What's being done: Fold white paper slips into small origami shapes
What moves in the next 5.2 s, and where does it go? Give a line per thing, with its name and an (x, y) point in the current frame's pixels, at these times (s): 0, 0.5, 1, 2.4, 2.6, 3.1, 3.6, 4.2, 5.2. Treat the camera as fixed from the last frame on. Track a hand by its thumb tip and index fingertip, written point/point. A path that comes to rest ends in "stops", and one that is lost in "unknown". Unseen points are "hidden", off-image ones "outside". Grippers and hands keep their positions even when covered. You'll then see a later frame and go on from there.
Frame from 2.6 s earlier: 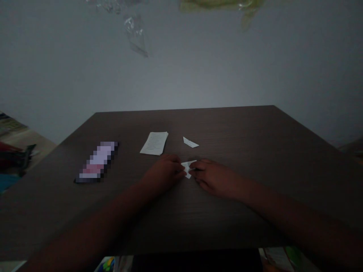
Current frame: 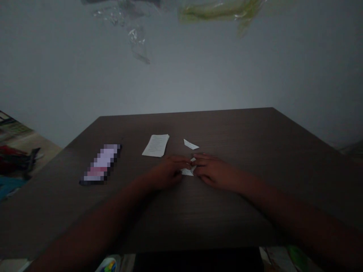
partly folded white paper slip: (189, 170) (196, 177) (197, 176) (197, 176) (197, 176) (196, 179) (193, 178) stops
left hand: (176, 173)/(191, 170) (189, 183)/(196, 180) (188, 186)/(198, 182) (186, 186)/(197, 180) (185, 185)/(196, 179) (184, 184)/(194, 180) (184, 183)/(191, 182) (186, 184)/(193, 180) (190, 178)/(192, 181)
right hand: (198, 175)/(193, 179) (198, 174)/(193, 172) (202, 171)/(201, 167) (202, 173)/(203, 169) (201, 166)/(202, 165) (198, 167)/(198, 168) (197, 183)/(196, 182) (196, 180)/(193, 181) (192, 184)/(191, 180)

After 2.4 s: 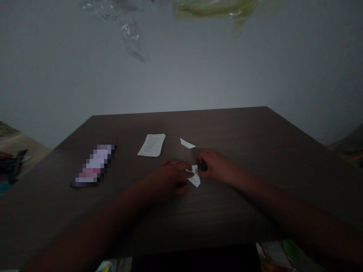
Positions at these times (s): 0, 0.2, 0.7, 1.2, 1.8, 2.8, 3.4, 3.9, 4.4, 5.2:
partly folded white paper slip: (193, 175) (193, 175) (192, 178) (189, 177) (188, 177) (190, 176) (189, 177) (190, 172) (188, 173) (186, 171)
left hand: (182, 185)/(194, 179) (182, 185)/(193, 178) (181, 183)/(191, 179) (180, 182)/(188, 181) (183, 183)/(190, 180) (186, 177)/(189, 180) (187, 181)/(190, 180) (184, 177)/(190, 179) (180, 176)/(186, 180) (180, 172)/(183, 174)
right hand: (198, 172)/(200, 168) (197, 165)/(198, 164) (194, 166)/(194, 167) (194, 182)/(192, 181) (192, 178)/(190, 180) (189, 183)/(188, 179) (189, 181)/(188, 177) (189, 181)/(188, 177) (192, 178)/(188, 175) (188, 171)/(188, 174)

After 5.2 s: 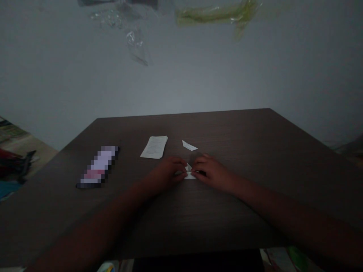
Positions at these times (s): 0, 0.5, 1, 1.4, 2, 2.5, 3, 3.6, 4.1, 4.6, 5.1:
partly folded white paper slip: (189, 173) (189, 173) (186, 167) (185, 166) (184, 167) (184, 167) (186, 166) (195, 173) stops
left hand: (183, 174)/(186, 176) (183, 171)/(181, 175) (181, 166)/(181, 167) (182, 166)/(182, 166) (176, 167)/(182, 164) (173, 169)/(184, 165) (174, 169)/(185, 164) (187, 178)/(193, 175) stops
right hand: (190, 174)/(190, 177) (191, 170)/(195, 172) (188, 178)/(181, 173) (189, 180)/(182, 170) (189, 180)/(182, 171) (188, 180)/(181, 172) (196, 173)/(195, 167) (196, 170)/(194, 173) (195, 182)/(193, 174) (194, 180)/(194, 173) (196, 177)/(194, 169)

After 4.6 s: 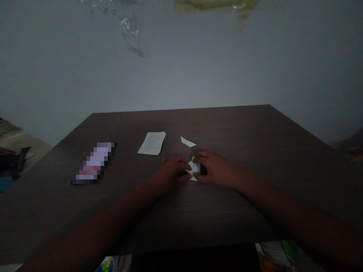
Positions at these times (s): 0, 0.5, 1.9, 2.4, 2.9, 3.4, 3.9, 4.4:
partly folded white paper slip: (193, 169) (194, 169) (194, 170) (192, 169) (193, 170) (198, 149) (188, 162) (187, 165)
left hand: (186, 176)/(190, 173) (185, 176)/(190, 173) (185, 176)/(191, 171) (185, 175)/(191, 161) (183, 175)/(194, 161) (181, 164)/(188, 150) (180, 172)/(189, 163) (181, 169)/(186, 163)
right hand: (192, 177)/(192, 169) (195, 173)/(192, 166) (194, 162)/(195, 162) (193, 164)/(193, 164) (192, 167)/(189, 159) (200, 157)/(196, 156) (189, 176)/(183, 172) (190, 175)/(188, 170)

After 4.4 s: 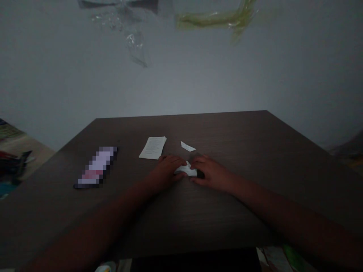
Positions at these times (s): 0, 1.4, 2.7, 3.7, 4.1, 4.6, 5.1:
right hand: (189, 180)/(188, 175) (190, 176)/(188, 179) (183, 199)/(176, 178) (189, 195)/(179, 175) (189, 193)/(179, 177) (193, 181)/(184, 169) (192, 173)/(188, 160)

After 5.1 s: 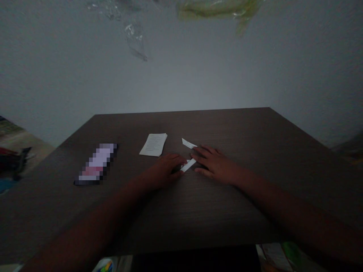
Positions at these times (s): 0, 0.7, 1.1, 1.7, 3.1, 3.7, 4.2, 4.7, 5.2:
partly folded white paper slip: (188, 165) (187, 162) (187, 164) (185, 165) (188, 164) (189, 169) stops
left hand: (181, 173)/(187, 167) (183, 173)/(187, 171) (181, 168)/(185, 166) (183, 168)/(187, 165) (183, 169)/(186, 166) (187, 176)/(190, 173) (186, 180)/(192, 172) stops
right hand: (194, 170)/(189, 157) (193, 175)/(186, 170) (193, 173)/(187, 168) (190, 178)/(185, 165) (196, 168)/(195, 158) (193, 168)/(188, 168) (195, 166)/(194, 167) (194, 169)/(196, 165) (195, 158)/(198, 158)

